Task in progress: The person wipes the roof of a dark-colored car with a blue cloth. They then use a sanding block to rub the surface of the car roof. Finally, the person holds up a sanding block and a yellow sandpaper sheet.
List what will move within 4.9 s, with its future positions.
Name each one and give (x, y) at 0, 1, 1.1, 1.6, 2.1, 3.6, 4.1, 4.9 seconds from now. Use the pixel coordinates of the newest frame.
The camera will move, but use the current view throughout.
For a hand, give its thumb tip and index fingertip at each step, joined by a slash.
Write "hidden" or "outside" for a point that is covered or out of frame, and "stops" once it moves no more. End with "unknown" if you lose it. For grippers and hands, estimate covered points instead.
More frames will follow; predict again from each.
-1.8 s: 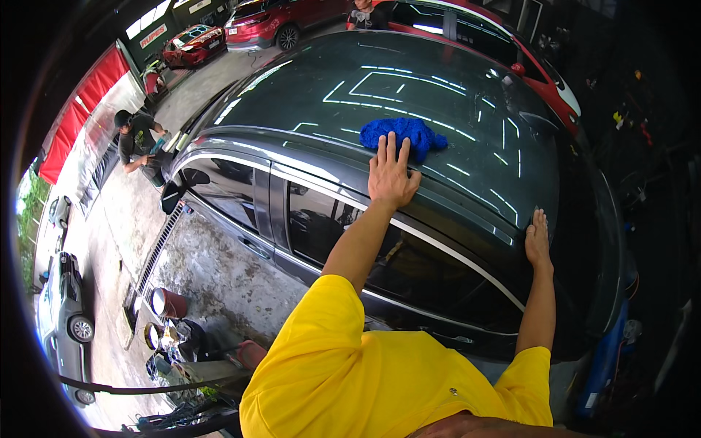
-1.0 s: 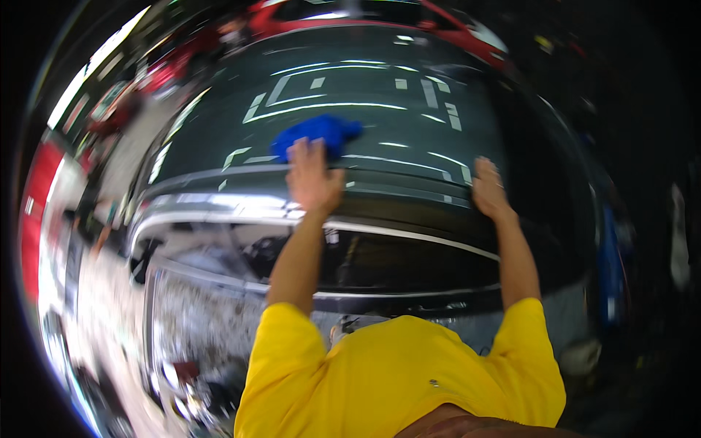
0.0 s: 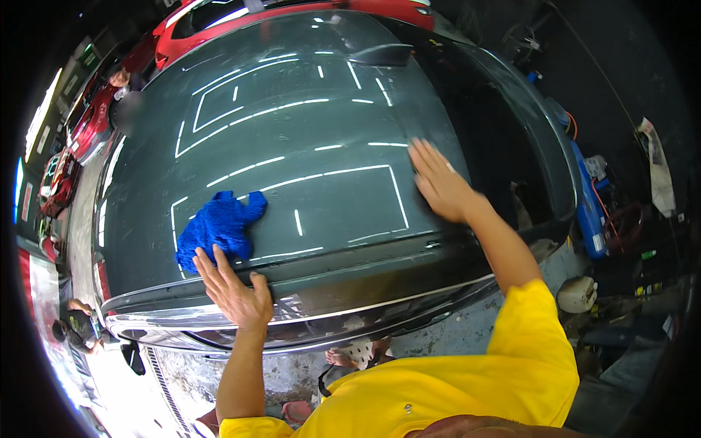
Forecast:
left hand: (247, 277)/(213, 244) (265, 286)/(225, 252) (263, 286)/(225, 251) (252, 285)/(216, 255) (248, 274)/(215, 247) (251, 295)/(214, 260) (250, 269)/(218, 238) (266, 271)/(228, 240)
right hand: (422, 180)/(415, 150) (450, 214)/(442, 183) (432, 149)/(427, 124) (440, 214)/(434, 183) (409, 102)/(411, 88) (418, 83)/(420, 73) (449, 207)/(451, 177) (426, 143)/(422, 122)

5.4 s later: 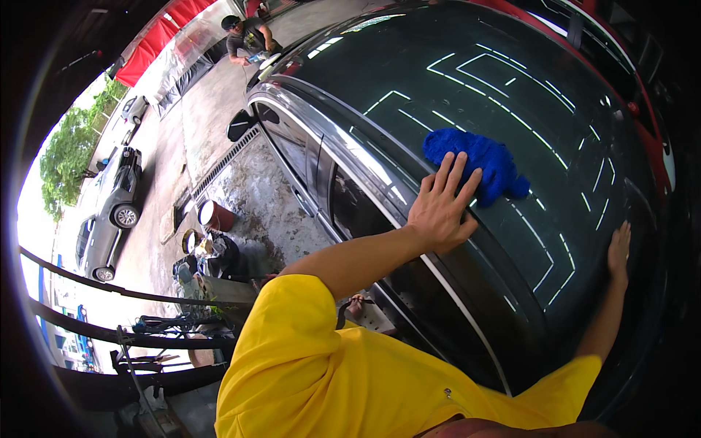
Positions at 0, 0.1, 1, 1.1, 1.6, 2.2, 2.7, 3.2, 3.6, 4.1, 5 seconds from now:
left hand: (467, 217)/(478, 170) (464, 216)/(474, 169) (447, 208)/(462, 164) (447, 208)/(463, 163) (448, 228)/(459, 181) (453, 211)/(464, 165) (448, 211)/(460, 165) (465, 212)/(473, 167) stops
right hand: (618, 231)/(627, 221) (613, 225)/(622, 216) (609, 219)/(617, 213) (592, 251)/(604, 237) (604, 211)/(613, 199) (552, 332)/(573, 310) (616, 220)/(624, 214) (588, 296)/(603, 281) unknown

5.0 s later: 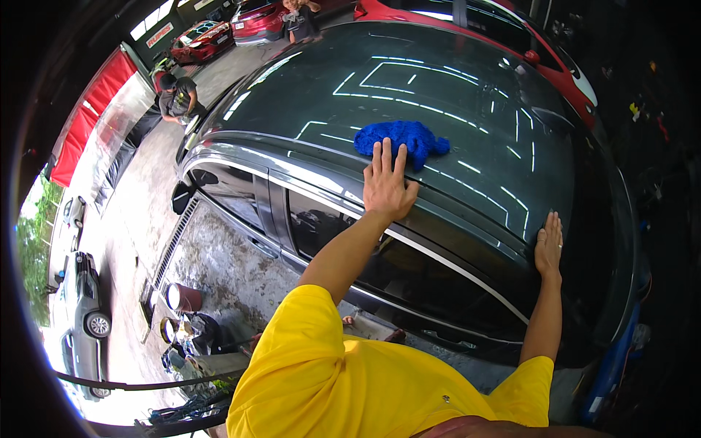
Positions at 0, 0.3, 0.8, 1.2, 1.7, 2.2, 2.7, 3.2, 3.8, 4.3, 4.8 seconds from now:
left hand: (408, 181)/(402, 145) (408, 183)/(401, 146) (408, 181)/(404, 143) (396, 191)/(393, 148) (389, 187)/(388, 146) (396, 189)/(393, 147) (397, 186)/(393, 148) (393, 185)/(389, 149) (396, 188)/(380, 154) (385, 190)/(374, 154) (389, 183)/(392, 143)

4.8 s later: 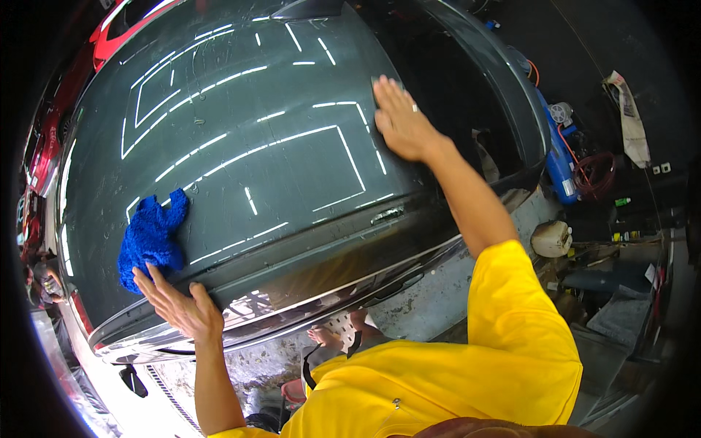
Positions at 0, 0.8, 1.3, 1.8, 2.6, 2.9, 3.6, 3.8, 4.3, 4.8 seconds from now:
small gray sanding block: hidden hidden hidden (397, 156) (386, 95) hidden hidden hidden hidden hidden
left hand: (187, 286)/(145, 260) (208, 275)/(158, 254) (194, 291)/(150, 269) (191, 290)/(147, 268) (187, 282)/(147, 257) (205, 276)/(161, 254) (209, 277)/(161, 255) (212, 277)/(162, 251) (189, 284)/(150, 264) (185, 293)/(147, 269)
right hand: (381, 113)/(381, 84) (383, 86)/(377, 64) (339, 49)/(338, 31) (404, 192)/(397, 152) (388, 125)/(387, 95) (412, 188)/(404, 151) (388, 166)/(380, 131) (364, 98)/(356, 70) (363, 152)/(355, 114) (329, 37)/(330, 22)

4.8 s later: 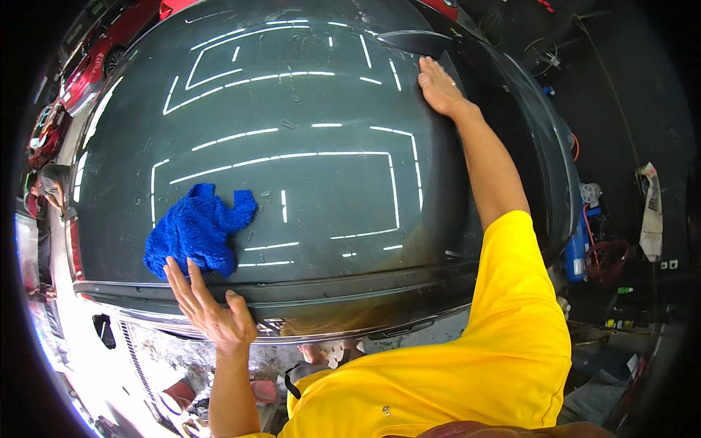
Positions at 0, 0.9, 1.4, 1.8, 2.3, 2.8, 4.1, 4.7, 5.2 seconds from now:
small gray sanding block: hidden (391, 58) (443, 59) (444, 56) hidden hidden (438, 59) (445, 210) hidden
left hand: (222, 295)/(186, 260) (223, 300)/(185, 268) (226, 300)/(184, 270) (228, 297)/(185, 267) (228, 311)/(184, 284) (243, 283)/(197, 247) (218, 296)/(181, 264) (218, 275)/(184, 247) (219, 279)/(188, 249)
right hand: (424, 80)/(425, 63) (408, 79)/(397, 59) (446, 79)/(439, 65) (448, 71)/(442, 60) (433, 56)/(432, 52) (462, 104)/(449, 85) (439, 76)/(431, 63) (449, 237)/(440, 208) (292, 254)/(269, 224)

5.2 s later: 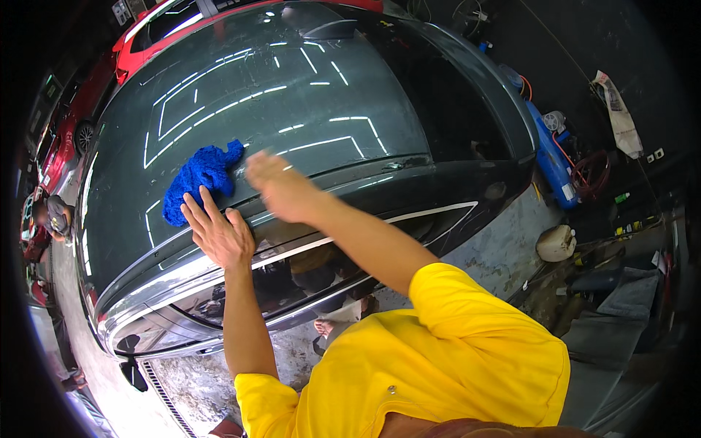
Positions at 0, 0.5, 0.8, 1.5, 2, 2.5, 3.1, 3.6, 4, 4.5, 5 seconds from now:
blue microfiber cloth: (202, 180) (202, 180) (202, 180) (198, 186) (216, 162) (244, 152) (258, 110) (158, 193) stops
left hand: (226, 208)/(201, 185) (232, 205)/(204, 183) (250, 195)/(217, 174) (260, 161)/(208, 133) (256, 163)/(210, 134) (274, 157)/(258, 122) (265, 102)/(246, 92) (166, 206)/(137, 199) (170, 216)/(137, 204) (171, 220)/(137, 208) (168, 213)/(136, 203)
right hand: (279, 182)/(259, 162) (265, 173)/(254, 153) (310, 139)/(297, 119) (331, 133)/(324, 110) unknown

